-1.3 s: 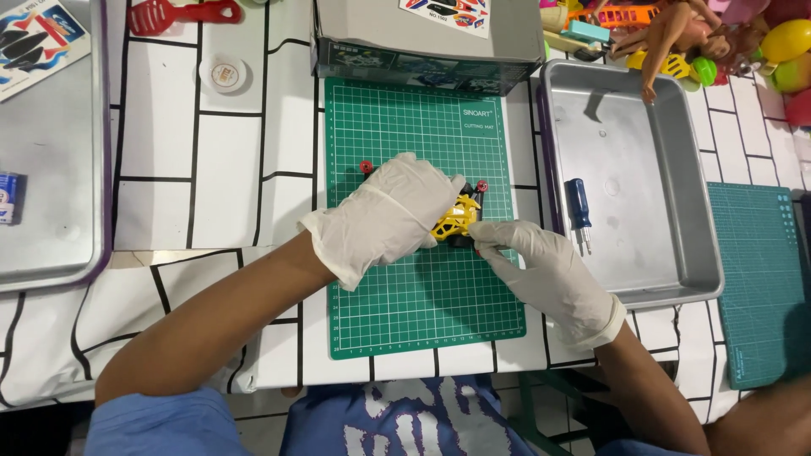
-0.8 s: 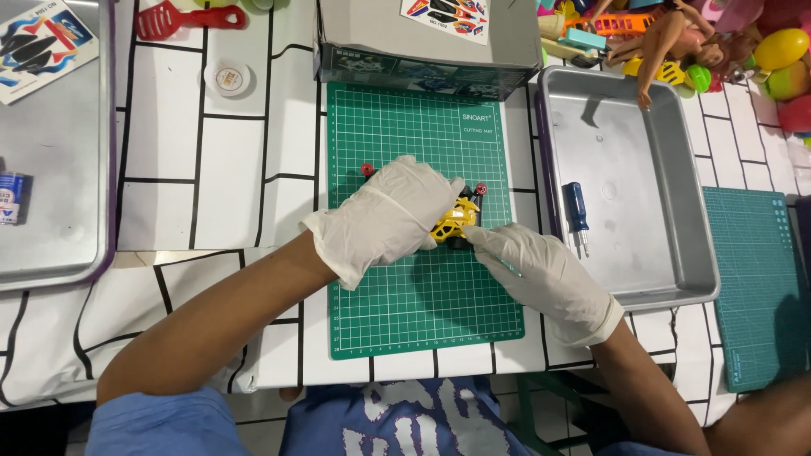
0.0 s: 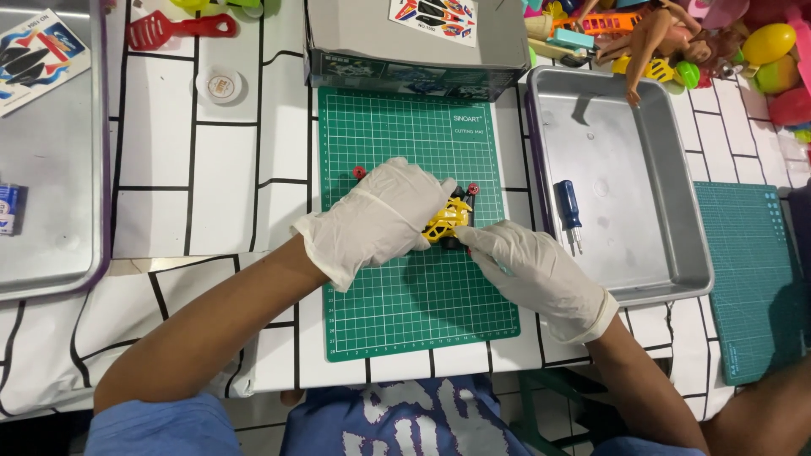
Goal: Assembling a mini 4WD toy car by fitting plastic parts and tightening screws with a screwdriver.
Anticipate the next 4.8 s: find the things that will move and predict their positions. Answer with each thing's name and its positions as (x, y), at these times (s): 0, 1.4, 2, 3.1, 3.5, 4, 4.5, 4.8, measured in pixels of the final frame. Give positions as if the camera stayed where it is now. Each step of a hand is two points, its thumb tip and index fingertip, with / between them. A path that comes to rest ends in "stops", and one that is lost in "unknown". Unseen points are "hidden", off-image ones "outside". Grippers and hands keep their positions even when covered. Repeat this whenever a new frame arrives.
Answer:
left hand: (430, 244)/(442, 195) (424, 248)/(446, 188) (429, 248)/(447, 189) (423, 245)/(442, 187) (421, 242)/(448, 179) stops
right hand: (480, 257)/(462, 232) (581, 136)/(577, 116) (543, 128)/(544, 116) (643, 191)/(632, 165) (656, 193)/(655, 169) (613, 202)/(621, 178) (617, 188)/(627, 163) (632, 188)/(633, 171)

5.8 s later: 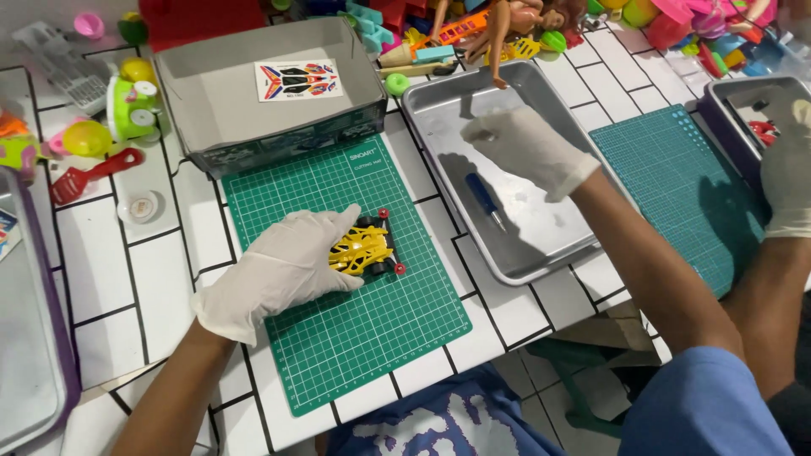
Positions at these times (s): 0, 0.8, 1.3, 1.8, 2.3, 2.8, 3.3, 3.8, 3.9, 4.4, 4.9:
yellow and black mini 4WD car: (338, 252) (349, 252) (372, 265) (374, 262) (361, 279) (335, 305) stops
left hand: (357, 284)/(352, 208) (328, 281)/(347, 222) (324, 269)/(406, 235) (408, 249)/(333, 196) (389, 287)/(377, 214) (358, 333)/(371, 247) (360, 333)/(362, 256) stops
right hand: (474, 146)/(461, 134) (458, 125)/(447, 107) (488, 157)/(471, 137) (487, 146)/(468, 136) (464, 157)/(459, 120) (398, 254)/(383, 222) (396, 257)/(384, 224) (395, 259)/(388, 230) (395, 259)/(387, 232) (391, 261)/(376, 227) (398, 260)/(386, 223)

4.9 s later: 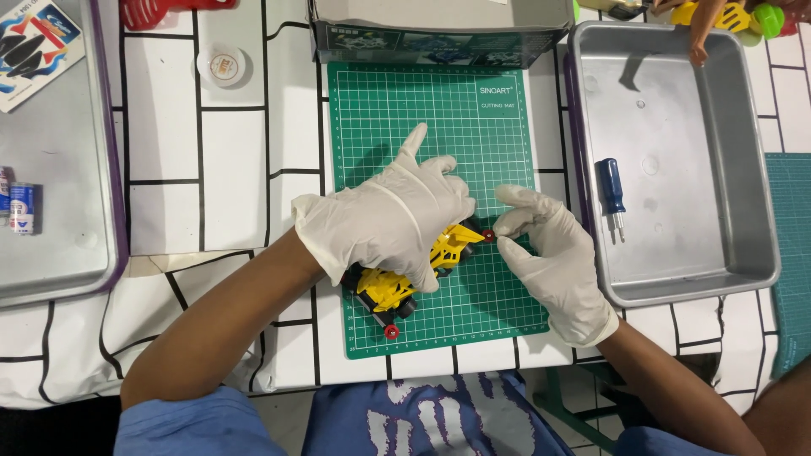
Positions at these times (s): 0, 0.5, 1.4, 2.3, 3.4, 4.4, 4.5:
yellow and black mini 4WD car: (412, 265) (411, 264) (408, 265) (408, 265) (416, 257) (427, 199) (425, 199)
left hand: (430, 301)/(452, 215) (432, 297)/(455, 218) (427, 299)/(454, 213) (429, 299)/(465, 213) (473, 291)/(411, 194) (425, 225)/(464, 172) (423, 224)/(461, 172)
right hand: (500, 238)/(504, 193) (490, 241)/(493, 197) (507, 235)/(507, 197) (488, 236)/(485, 211) (484, 236)/(480, 203) (573, 105)/(573, 68) (568, 97)/(567, 64)

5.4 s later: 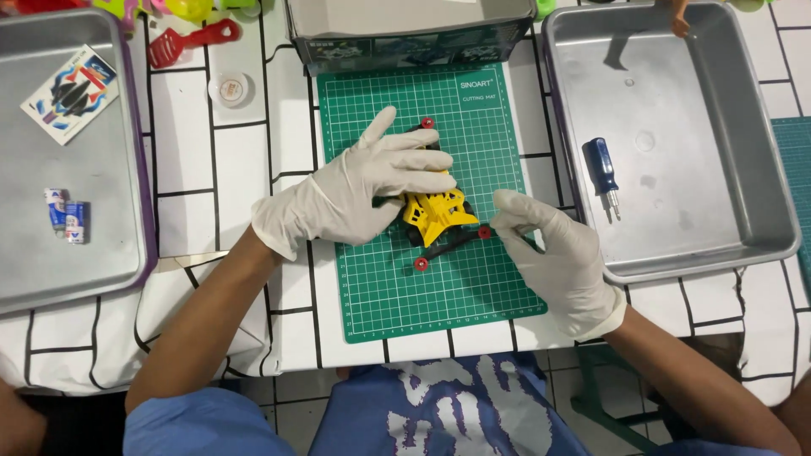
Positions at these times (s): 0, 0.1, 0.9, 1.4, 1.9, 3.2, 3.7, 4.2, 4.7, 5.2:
left hand: (395, 195)/(452, 184) (393, 183)/(441, 169) (427, 202)/(442, 180) stops
right hand: (502, 229)/(503, 196) (500, 227)/(495, 193) (486, 230)/(483, 199) (485, 232)/(485, 195) (489, 232)/(491, 192) (490, 230)/(488, 193) (497, 227)/(490, 208) (493, 231)/(486, 201) (495, 229)/(491, 191) (499, 231)/(491, 192)

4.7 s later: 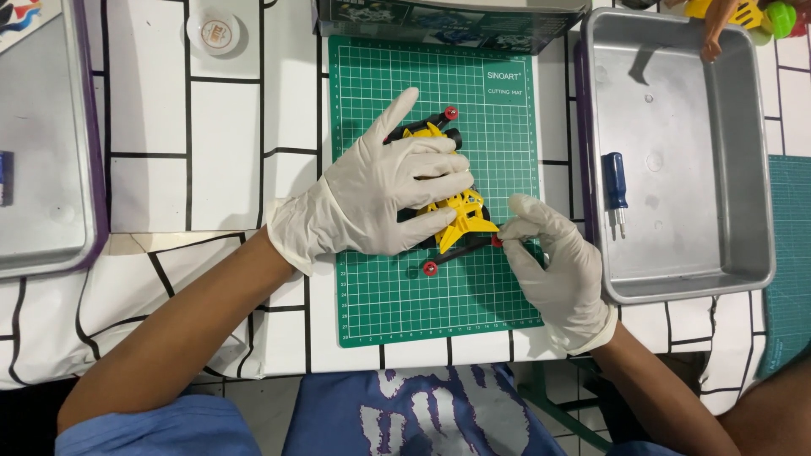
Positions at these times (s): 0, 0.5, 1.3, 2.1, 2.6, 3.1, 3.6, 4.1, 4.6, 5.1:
right hand: (511, 239)/(519, 201) (512, 240)/(518, 202) (511, 240)/(517, 202) (508, 241)/(514, 201) (512, 237)/(514, 204) (507, 244)/(508, 208) (507, 241)/(505, 205) stops

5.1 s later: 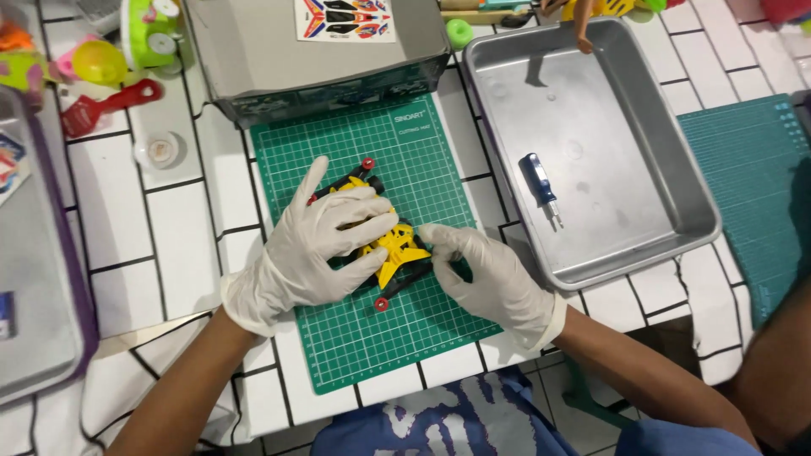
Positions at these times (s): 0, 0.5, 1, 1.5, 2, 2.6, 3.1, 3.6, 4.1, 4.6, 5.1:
yellow and black mini 4WD car: (374, 232) (376, 229) (404, 227) (409, 219) (365, 241) (354, 249) stops
blue-handled screwdriver: (541, 187) (541, 187) (541, 187) (542, 183) (494, 211) (459, 187) (453, 193) (455, 203) (462, 207) stops
left hand: (382, 247)/(391, 223) (388, 249)/(402, 219) (435, 224)/(415, 187) (454, 253)/(425, 177) (417, 292)/(417, 193) (408, 291)/(411, 226) (414, 288)/(410, 226) (412, 288)/(406, 226) (410, 293)/(403, 232) (410, 293)/(401, 235) (411, 295)/(404, 227)
right hand: (441, 262)/(424, 233) (437, 266)/(428, 225) (450, 266)/(457, 201) (533, 190)/(550, 181) (485, 213)/(510, 147) (459, 186)/(478, 138) (447, 199)/(463, 151) (449, 209)/(459, 166) (462, 204)/(486, 166) (454, 208)/(468, 169) (443, 213)/(469, 175)

